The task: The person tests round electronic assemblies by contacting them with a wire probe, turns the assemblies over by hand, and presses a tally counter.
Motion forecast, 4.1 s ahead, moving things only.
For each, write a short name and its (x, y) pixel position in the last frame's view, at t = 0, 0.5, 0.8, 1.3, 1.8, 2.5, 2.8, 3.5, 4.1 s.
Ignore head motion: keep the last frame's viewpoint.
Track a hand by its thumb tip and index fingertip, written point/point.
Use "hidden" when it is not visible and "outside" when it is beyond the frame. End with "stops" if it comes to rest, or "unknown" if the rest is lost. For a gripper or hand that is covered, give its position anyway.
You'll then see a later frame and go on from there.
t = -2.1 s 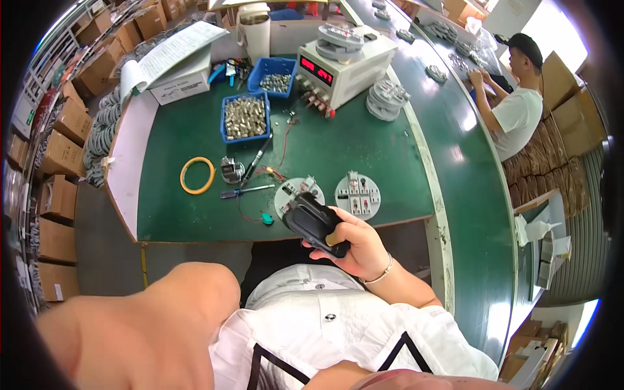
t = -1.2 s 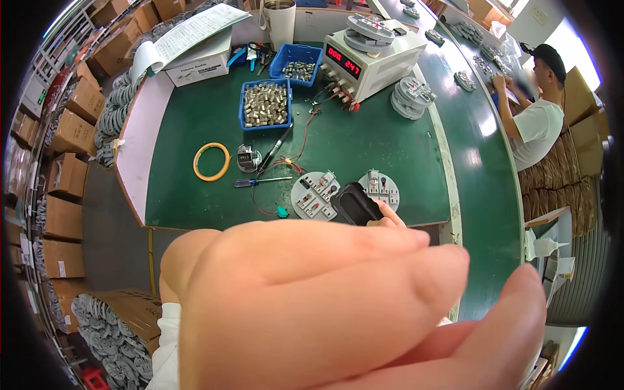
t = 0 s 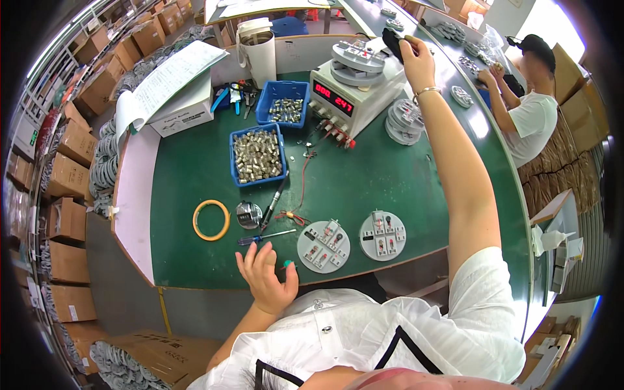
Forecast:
round grey electronic assembly: (382, 236) (382, 236) (382, 236) (368, 232) stops
green probe with red wire: (288, 264) (288, 264) (288, 264) (293, 264) (299, 263) (287, 268) (282, 263) (341, 242) (323, 245)
left hand: (289, 266)/(272, 249) (292, 270)/(273, 255) (293, 268)/(275, 250) (329, 272)/(323, 253) (282, 264)/(289, 249) (283, 272)/(286, 269) (274, 289)/(274, 286) (336, 272)/(320, 239) (340, 273)/(315, 236)
right hand: (401, 43)/(403, 40) (414, 61)/(409, 46) (402, 226)/(397, 205) (364, 256)/(360, 238) (332, 273)/(327, 252) (311, 272)/(301, 250) (294, 269)/(287, 258) (345, 247)/(336, 235) (332, 249)/(327, 236)

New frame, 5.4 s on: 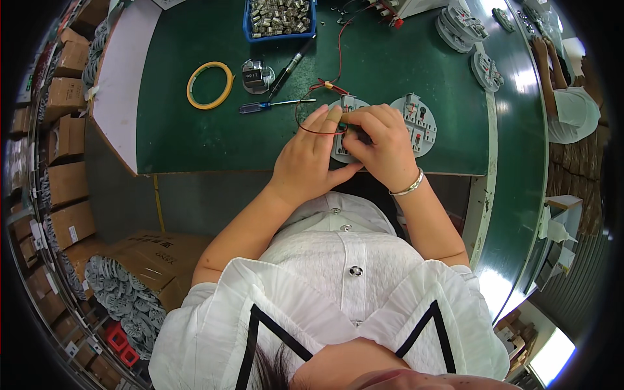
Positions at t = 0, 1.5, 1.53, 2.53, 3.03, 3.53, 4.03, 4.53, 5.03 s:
round grey electronic assembly: (347, 130) (355, 131) (355, 131) (356, 130) (356, 130) (355, 130) (356, 130) (359, 143) (357, 149)
green probe with red wire: (343, 127) (389, 131) (390, 129) (376, 141) (374, 140) (372, 140) (425, 126) (422, 124) (419, 124)
left hand: (356, 164)/(336, 109) (352, 162)/(346, 121) (353, 162)/(347, 122) unknown
right hand: (351, 135)/(345, 120) (383, 145)/(383, 130) (386, 139)/(387, 124) (385, 147)/(384, 133) (380, 149)/(379, 137) (381, 149)/(378, 136) (431, 131)/(433, 119) (426, 132)/(430, 120) (426, 133)/(430, 120)

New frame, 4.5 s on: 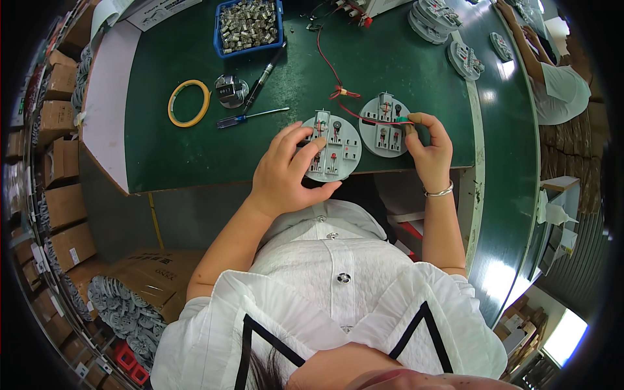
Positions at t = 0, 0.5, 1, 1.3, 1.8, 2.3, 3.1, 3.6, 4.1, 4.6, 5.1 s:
round grey electronic assembly: (331, 147) (325, 153) (324, 156) (319, 164) (308, 186) (418, 202) (505, 180) (510, 209) stops
round grey electronic assembly: (386, 126) (385, 126) (365, 130) (359, 128) (367, 135) (367, 135) (367, 135) (373, 138) (349, 137) stops
green probe with red wire: (402, 121) (399, 121) (382, 120) (362, 123) (365, 130) (365, 130) (365, 130) (365, 130) (344, 125) (348, 157) (364, 157)
blue-handled screwdriver: (250, 117) (250, 117) (250, 117) (250, 117) (250, 117) (250, 117) (307, 80) stops
black pen: (263, 79) (263, 79) (263, 79) (263, 79) (263, 79) (263, 79) (265, 74) (280, 79) stops
chrome tally counter: (231, 91) (231, 91) (231, 91) (231, 91) (231, 91) (231, 91) (231, 91) (244, 101) stops
left hand: (329, 179)/(322, 139) (328, 186)/(320, 146) (328, 187)/(320, 148) (329, 197)/(321, 156) (341, 209)/(324, 167) (257, 131)/(248, 108) (292, 101)/(284, 89) (242, 99)/(227, 78) (346, 170)/(333, 128) (350, 168)/(340, 118) (356, 168)/(345, 118)
right hand: (407, 129)/(410, 116) (407, 130)/(409, 116) (385, 129)/(387, 115) (372, 133)/(370, 118) (374, 169)/(380, 124) (435, 175)/(408, 151) (514, 188)/(516, 184) (382, 170)/(386, 138) (351, 138)/(347, 119) (354, 166)/(352, 152) (372, 166)/(370, 152)

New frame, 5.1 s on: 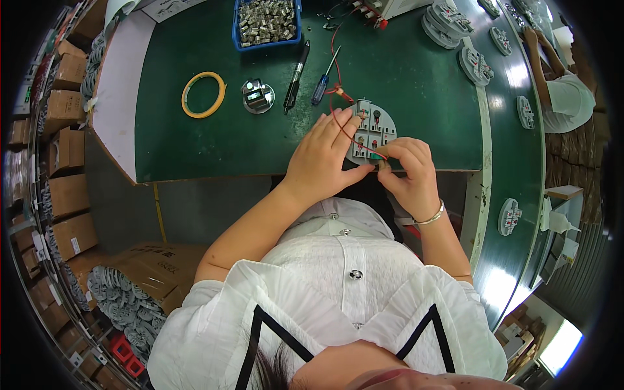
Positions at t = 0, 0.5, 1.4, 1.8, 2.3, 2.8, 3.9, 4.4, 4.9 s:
round grey electronic assembly: (368, 133) (371, 133) (374, 131) (371, 134) (378, 133) (431, 157) (538, 210) stops
green probe with red wire: (376, 156) (378, 159) (394, 135) (394, 140) (395, 136) (336, 153) stops
round grey electronic assembly: (476, 65) (476, 65) (476, 65) (476, 65) (476, 65) (476, 65) (472, 62) (393, 130) (325, 117)
round grey electronic assembly: hidden hidden hidden hidden hidden hidden (465, 67) (394, 141) (383, 130)
left hand: (368, 166)/(359, 117) (367, 167)/(360, 117) (365, 165)/(361, 118) (365, 166)/(362, 120) (365, 165)/(361, 118) (291, 131)/(289, 129) (263, 105)/(227, 79) (381, 172)/(385, 123) (292, 108)/(332, 80)
right hand: (383, 165)/(383, 151) (382, 166)/(381, 153) (396, 138)/(395, 124) (399, 145)/(400, 133) (391, 146)/(394, 132) (401, 179)/(401, 149) (472, 56)/(491, 52) (397, 134)/(403, 96) (374, 155)/(394, 115)

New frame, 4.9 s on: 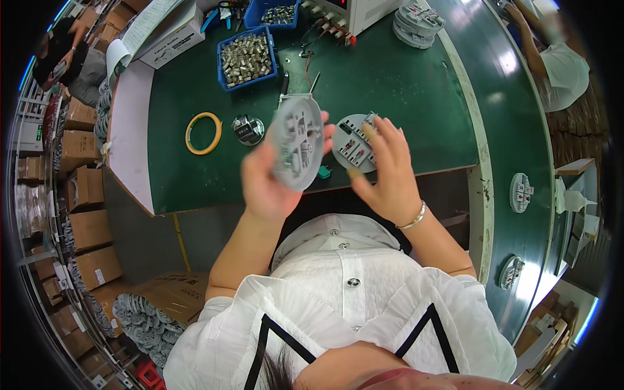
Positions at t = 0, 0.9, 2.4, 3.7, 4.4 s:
green probe with red wire: (324, 173) (324, 173) (324, 173) (356, 158) (338, 154)
round grey electronic assembly: (297, 142) (311, 166) (269, 172) (332, 165) (336, 162)
round grey electronic assembly: (359, 143) (430, 141) (415, 133) (410, 134) (410, 134)
left hand: (268, 139)/(306, 106) (256, 139)/(325, 125) (216, 163)/(276, 134) (343, 198)/(326, 146) (353, 192)/(332, 145)
right hand: (361, 168)/(372, 127) (454, 154)/(441, 145) (417, 159)/(415, 135) (363, 163)/(362, 151) (351, 161)/(347, 148)

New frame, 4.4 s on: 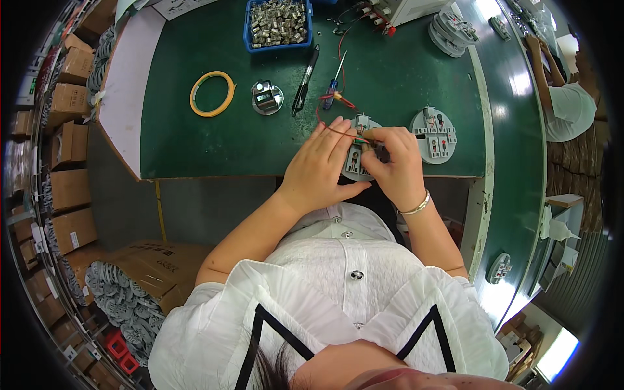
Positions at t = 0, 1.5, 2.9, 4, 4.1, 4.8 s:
green probe with red wire: (360, 141) (368, 174) (392, 154) (445, 132) (445, 132) (405, 132)
round grey electronic assembly: (361, 149) (364, 150) (367, 153) (365, 151) (364, 150) (347, 144)
round grey electronic assembly: (432, 136) (432, 136) (432, 136) (432, 136) (431, 136) (400, 141)
left hand: (364, 182)/(354, 130) (359, 180)/(356, 130) (364, 186)/(361, 134) (360, 184)/(356, 132) (360, 184)/(356, 133) (348, 181)/(322, 126)
right hand: (370, 150)/(369, 136) (372, 182)/(374, 170) (395, 165)/(401, 152) (452, 136)/(450, 122) (451, 136)/(449, 123) (406, 139)/(410, 130)

